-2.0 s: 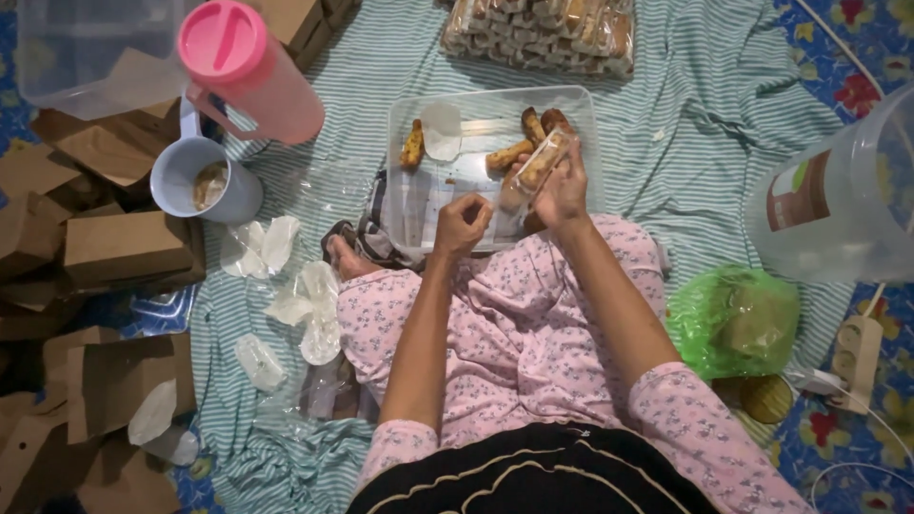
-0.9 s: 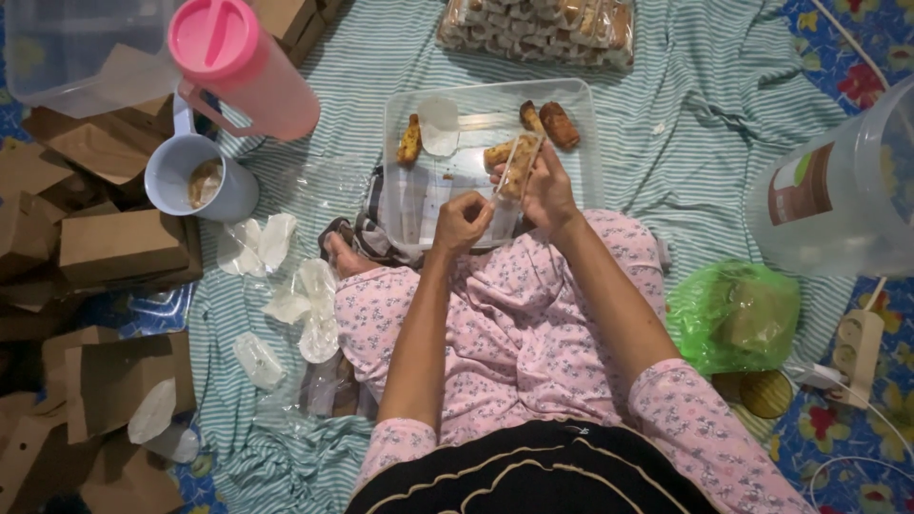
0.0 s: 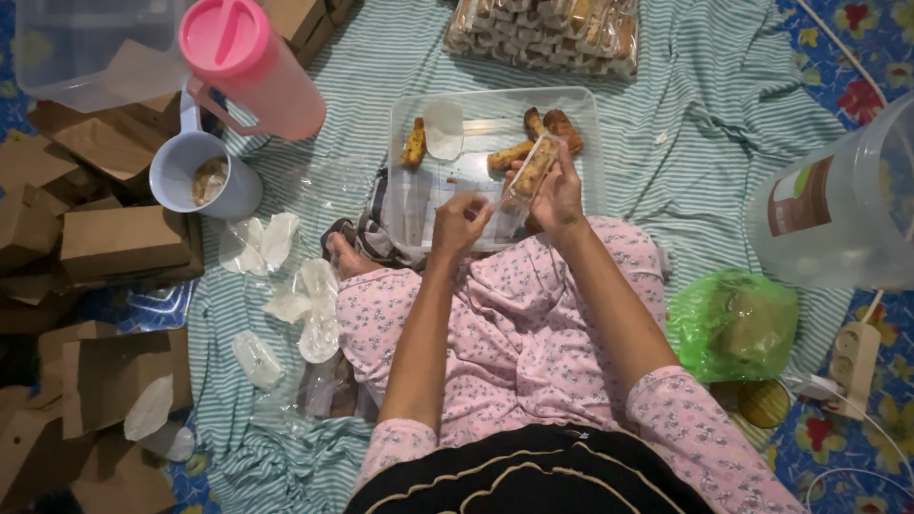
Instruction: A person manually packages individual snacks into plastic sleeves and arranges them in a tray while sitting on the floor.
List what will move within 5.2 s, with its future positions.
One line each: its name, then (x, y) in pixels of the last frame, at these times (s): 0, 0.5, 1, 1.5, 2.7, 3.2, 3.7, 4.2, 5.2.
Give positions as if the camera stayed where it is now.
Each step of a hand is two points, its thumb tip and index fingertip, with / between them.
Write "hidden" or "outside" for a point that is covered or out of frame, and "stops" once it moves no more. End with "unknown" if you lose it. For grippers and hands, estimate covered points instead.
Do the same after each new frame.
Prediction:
left hand: (493, 209)/(486, 204) (487, 208)/(486, 199) (498, 214)/(497, 218) (495, 214)/(493, 216) (488, 209)/(487, 209) (503, 209)/(497, 207) (496, 205)/(490, 195) (504, 212)/(511, 197) (508, 215)/(510, 200)
right hand: (571, 141)/(538, 150) (569, 142)/(537, 150) (569, 142)/(535, 150) (581, 141)/(544, 147) (573, 143)/(536, 146) (554, 147)/(515, 149) (564, 145)/(525, 148) (565, 143)/(531, 151) (567, 143)/(535, 154)

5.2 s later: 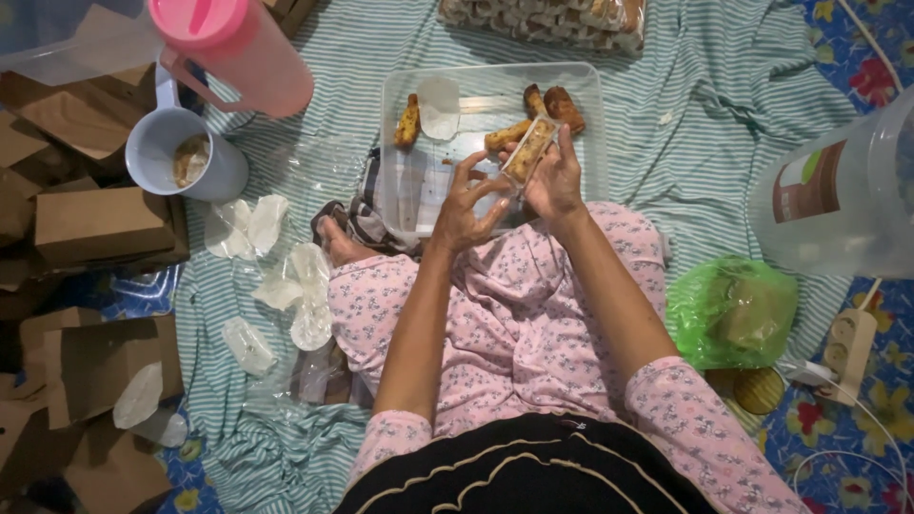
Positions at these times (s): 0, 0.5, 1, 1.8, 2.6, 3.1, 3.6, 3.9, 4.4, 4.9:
left hand: (508, 201)/(511, 185) (509, 200)/(512, 183) (509, 200)/(513, 181) (511, 201)/(514, 176) (511, 201)/(513, 180) (505, 198)/(507, 173) (507, 200)/(511, 181) (512, 202)/(517, 179) (512, 199)/(516, 175) (478, 198)/(481, 182)
right hand: (572, 124)/(537, 135) (569, 124)/(534, 135) (568, 125)/(535, 136) (530, 145)/(537, 141) (521, 152)/(534, 138) (527, 148)/(541, 140) (528, 148)/(541, 142) (521, 151)/(534, 139) (522, 147)/(531, 134) (561, 123)/(552, 122)

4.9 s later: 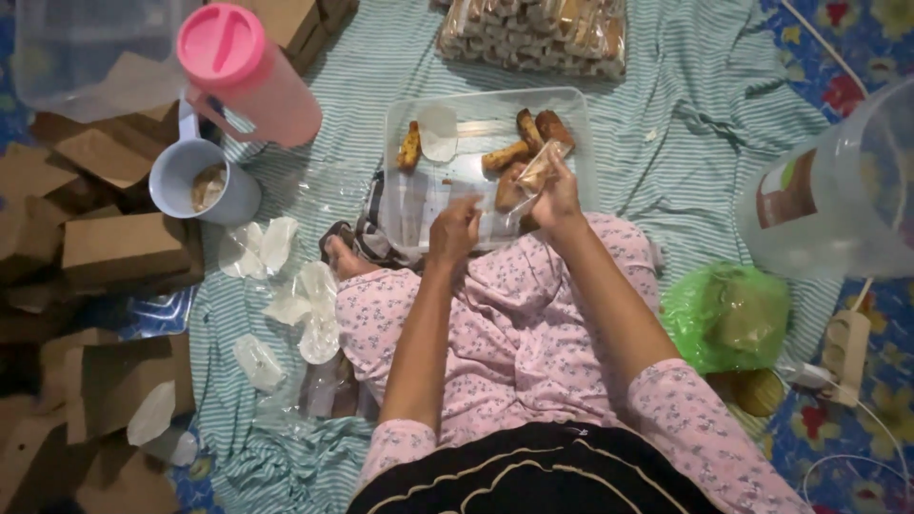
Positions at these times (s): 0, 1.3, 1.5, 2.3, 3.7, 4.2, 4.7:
fried snack in a clear plastic sleeve: (538, 170) (616, 182) (613, 186) (619, 189) (628, 204) (710, 224) (710, 227)
left hand: (478, 217)/(481, 202) (316, 377)/(299, 374) (329, 386)/(316, 381) (368, 461)/(349, 453) (394, 491)/outside (345, 406)/(336, 422) (331, 294)/(309, 279)
right hand: (552, 146)/(544, 146) (636, 163)/(620, 169) (631, 169)/(615, 174) (624, 176)/(617, 173) (634, 198)/(626, 192) (703, 239)/(698, 202) (711, 223)/(711, 214)

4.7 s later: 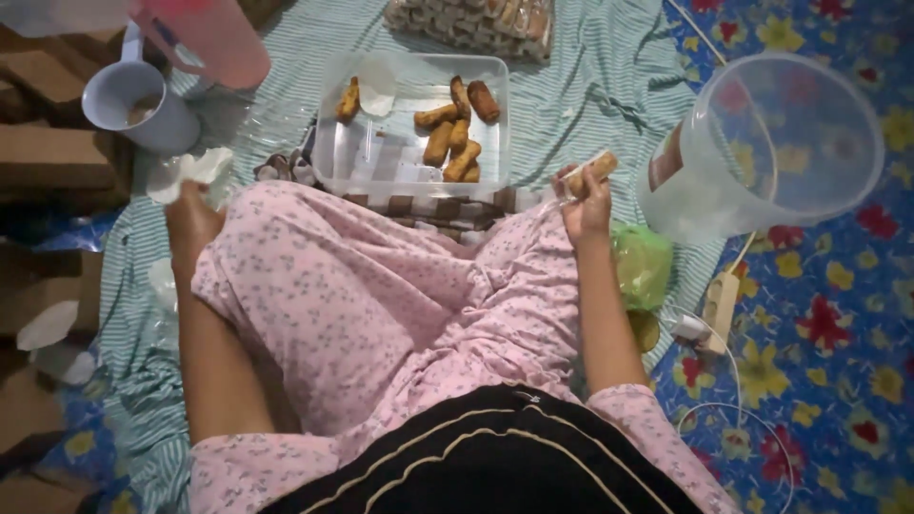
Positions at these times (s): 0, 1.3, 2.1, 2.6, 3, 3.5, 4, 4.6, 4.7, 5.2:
fried snack in a clear plastic sleeve: (588, 174) (569, 166) (577, 162) (556, 166) (485, 149) (436, 129) (423, 140) (417, 124) (411, 108) (408, 118)
clear plastic tray of fried snacks: (411, 124) (407, 122) (412, 125) (408, 127) (392, 84) stops
left hand: (229, 209)/(205, 191) (426, 213)/(422, 184) (429, 217)/(424, 194) (427, 212)/(423, 185) (422, 189)/(417, 169) (391, 167)/(386, 156) (387, 166)/(379, 154) (372, 151)/(367, 147) (366, 150)/(362, 146) (378, 148)/(367, 142)
right hand: (588, 169)/(590, 163) (571, 157)/(572, 157) (599, 145)/(590, 146) (580, 150)/(567, 151) (507, 136)/(485, 133) (455, 118)/(425, 123) (434, 135)/(418, 131) (428, 122)/(412, 117) (432, 118)/(416, 111) (406, 141)/(405, 125)

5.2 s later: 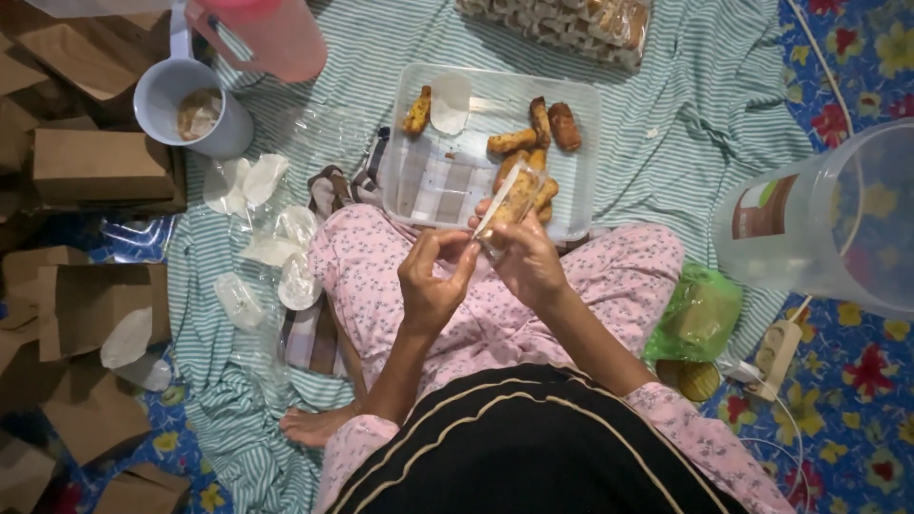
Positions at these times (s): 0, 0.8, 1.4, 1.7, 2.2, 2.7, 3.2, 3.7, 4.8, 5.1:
fried snack in a clear plastic sleeve: (510, 204) (519, 207) (526, 205) (536, 193) (537, 194) (532, 198) (528, 204) (516, 216) (502, 232) (502, 236)
left hand: (479, 244)/(468, 238) (482, 248)/(485, 245) (489, 256)/(496, 256) (497, 270)/(502, 270) (515, 259)/(508, 244) (508, 252)/(501, 251) (494, 248)/(486, 254) (494, 255)/(488, 248) (480, 250)/(481, 257) (482, 254)/(479, 256)
right hand: (503, 224)/(500, 199) (482, 246)/(500, 207) (482, 240)/(501, 206) (497, 225)/(520, 189) (496, 229)/(521, 194) (494, 234)/(516, 200) (496, 239)/(504, 205) (532, 208)/(506, 198) (502, 226)/(484, 227) (499, 232)/(480, 224)

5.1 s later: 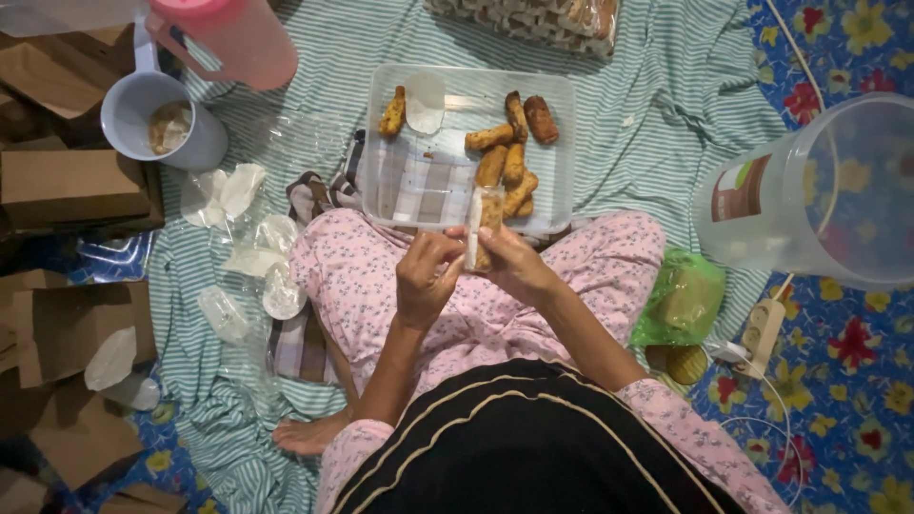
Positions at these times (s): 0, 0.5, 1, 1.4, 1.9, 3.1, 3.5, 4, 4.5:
fried snack in a clear plastic sleeve: (486, 230) (479, 239) (470, 237) (474, 233) (492, 225) (482, 255) stops
left hand: (466, 249)/(462, 251) (458, 261)/(470, 255) (480, 273)/(471, 248) (481, 264)/(471, 238) (481, 259)/(469, 229) (453, 233)/(452, 227) (458, 235)/(456, 235) (472, 239)/(463, 230) (475, 231)/(458, 235)
right hand: (482, 225)/(463, 218) (476, 242)/(465, 221) (470, 249)/(468, 214) (478, 257)/(461, 247) (488, 249)/(480, 228) (478, 299)/(474, 264) (484, 298)/(477, 263) (487, 299)/(479, 261) (493, 290)/(482, 255)

